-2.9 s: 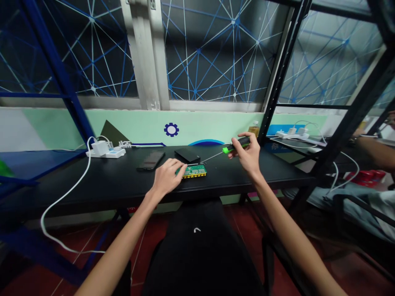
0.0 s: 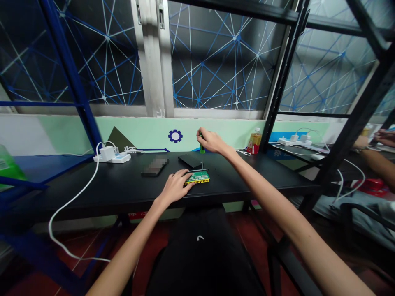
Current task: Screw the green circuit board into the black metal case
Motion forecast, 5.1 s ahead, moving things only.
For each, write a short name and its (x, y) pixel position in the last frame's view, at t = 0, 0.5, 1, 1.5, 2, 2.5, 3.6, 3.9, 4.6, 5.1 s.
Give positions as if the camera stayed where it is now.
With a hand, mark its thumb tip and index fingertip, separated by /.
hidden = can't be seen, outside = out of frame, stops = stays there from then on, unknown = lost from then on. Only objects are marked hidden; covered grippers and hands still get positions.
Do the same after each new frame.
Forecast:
right hand: (199, 137)/(197, 136) (199, 136)/(200, 137) (199, 137)/(198, 137) (197, 135)/(199, 138) (199, 133)/(202, 137) (204, 135)/(209, 140) (195, 135)/(200, 136) (198, 137)/(202, 134) (200, 135)/(203, 135) (198, 138)/(201, 138)

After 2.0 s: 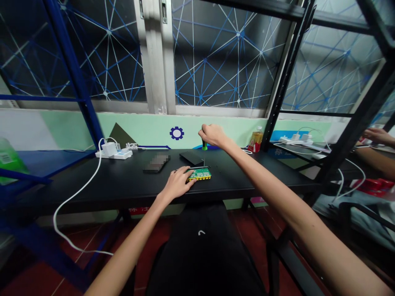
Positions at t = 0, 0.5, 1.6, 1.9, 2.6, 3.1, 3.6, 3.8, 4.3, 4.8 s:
right hand: (201, 130)/(204, 134) (206, 132)/(211, 137) (197, 132)/(202, 133) (200, 134)/(203, 131) (202, 132)/(205, 132) (201, 135)/(203, 135) (200, 137)/(204, 138) (205, 138)/(202, 134) stops

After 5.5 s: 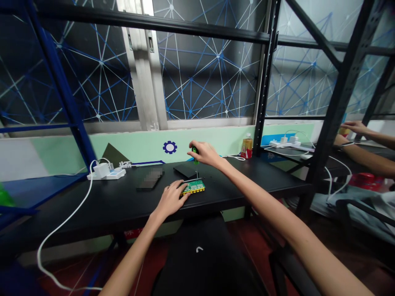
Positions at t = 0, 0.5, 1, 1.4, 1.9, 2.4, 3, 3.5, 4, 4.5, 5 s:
green and black screwdriver: (196, 159) (196, 158) (197, 158) (196, 159) (197, 158) (197, 159) (199, 158) (197, 160) (199, 159) (202, 157) (235, 166)
right hand: (189, 152)/(190, 149) (193, 150)/(191, 147) (190, 151)/(195, 148) (192, 151)/(194, 147) (190, 152)/(194, 148) (189, 152)/(193, 148) (193, 150)/(197, 146) (188, 151)/(193, 148) (194, 150)/(195, 148) (199, 148)/(204, 145) (238, 157)/(243, 159)

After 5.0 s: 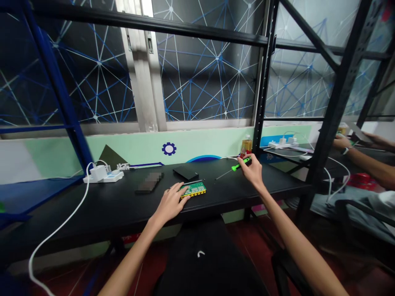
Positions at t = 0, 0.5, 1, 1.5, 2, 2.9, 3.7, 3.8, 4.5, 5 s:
green and black screwdriver: (236, 168) (234, 169) (217, 175) (215, 177) (215, 177) (214, 170) (186, 168) (187, 168) (177, 165) (178, 166)
left hand: (188, 196)/(188, 187) (188, 194)/(190, 186) (190, 191)/(191, 187) (190, 191)/(192, 193) (190, 192)/(192, 193) (184, 191)/(183, 182) (179, 200)/(178, 192) stops
right hand: (239, 158)/(243, 160) (238, 160)/(243, 162) (222, 164)/(226, 167) (220, 166)/(224, 169) (220, 167)/(224, 169) (219, 160)/(224, 160) (184, 160)/(188, 157) (184, 160)/(188, 157) (167, 162)/(172, 156) (167, 154)/(173, 155)

